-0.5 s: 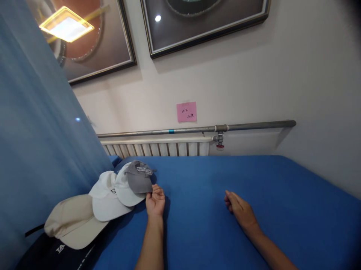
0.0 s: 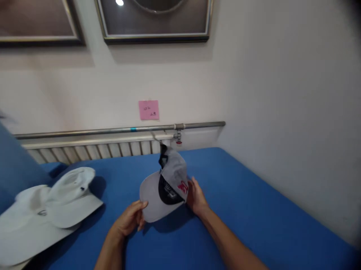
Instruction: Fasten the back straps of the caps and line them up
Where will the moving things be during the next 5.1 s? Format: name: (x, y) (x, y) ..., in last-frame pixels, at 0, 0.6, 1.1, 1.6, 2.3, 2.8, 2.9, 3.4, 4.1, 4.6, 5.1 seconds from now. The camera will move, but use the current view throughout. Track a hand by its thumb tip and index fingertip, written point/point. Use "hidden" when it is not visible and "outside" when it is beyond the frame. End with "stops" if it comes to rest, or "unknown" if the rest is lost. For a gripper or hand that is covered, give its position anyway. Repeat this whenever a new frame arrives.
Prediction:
gray baseball cap with white lettering: (166, 187) (166, 201) (165, 211) (165, 232) (162, 240) (164, 242) (163, 241) (162, 233) (160, 221) (167, 215) (167, 213)
left hand: (148, 201)/(147, 211) (138, 197)/(134, 206) (176, 217)/(173, 215) (165, 261)/(161, 250) (155, 235)/(153, 239) (155, 242)/(153, 241) (155, 240)/(152, 241) (172, 222)/(172, 224) (160, 215)/(162, 217) (159, 211)/(161, 211) (159, 208)/(160, 208)
right hand: (190, 177)/(183, 181) (192, 187)/(192, 185) (184, 221)/(182, 215) (198, 210)/(194, 196) (197, 236)/(194, 238) (181, 219)/(177, 221) (181, 219)/(177, 224) (181, 224)/(178, 221) (172, 198)/(170, 200) (168, 205)/(166, 203) (166, 207)/(166, 205)

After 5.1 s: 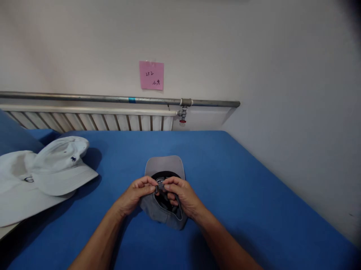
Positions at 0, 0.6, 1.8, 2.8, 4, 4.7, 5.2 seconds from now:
left hand: (157, 187)/(157, 186) (157, 190)/(156, 189) (158, 193)/(157, 191) (155, 190)/(154, 188) (157, 197)/(154, 195) (152, 201)/(148, 205) (149, 200)/(144, 204)
right hand: (164, 186)/(164, 184) (163, 194)/(163, 191) (162, 195)/(163, 192) (162, 191)/(162, 189) (159, 204)/(157, 197) (158, 207)/(156, 204) (160, 209)/(156, 203)

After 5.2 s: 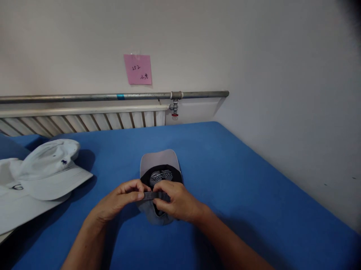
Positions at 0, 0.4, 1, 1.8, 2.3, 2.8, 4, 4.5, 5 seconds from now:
left hand: (144, 193)/(140, 197) (149, 194)/(145, 198) (150, 195)/(151, 196) (152, 194)/(153, 192) (155, 192)/(155, 194) (157, 196)/(156, 197) (149, 191)/(150, 191) (147, 192)/(144, 196) (151, 199)/(149, 199)
right hand: (155, 200)/(152, 195) (151, 196)/(148, 188) (162, 185)/(162, 180) (160, 190)/(160, 188) (162, 190)/(160, 192) (161, 193)/(160, 194) (154, 195)/(150, 188) (155, 198)/(148, 192) (159, 200)/(148, 192)

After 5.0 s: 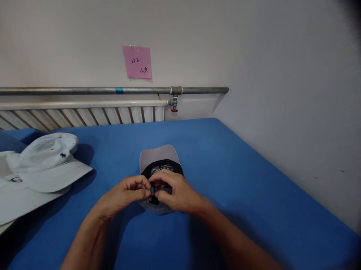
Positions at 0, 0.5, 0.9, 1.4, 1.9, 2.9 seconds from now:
left hand: (152, 191)/(150, 192) (151, 190)/(151, 189) (154, 190)/(153, 183) (154, 189)/(153, 184) (147, 180)/(153, 185) (147, 188)/(148, 194)
right hand: (159, 192)/(149, 185) (166, 185)/(161, 183) (165, 184)/(159, 183) (165, 180)/(161, 181) (173, 176)/(171, 175) (173, 178)/(171, 177)

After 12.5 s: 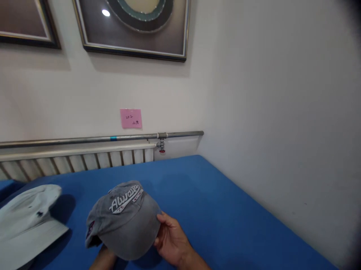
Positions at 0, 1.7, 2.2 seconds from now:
gray baseball cap with white lettering: (124, 218) (210, 166) (213, 167)
right hand: (156, 214)/(154, 212) (224, 172)/(220, 172) (227, 179)/(230, 176)

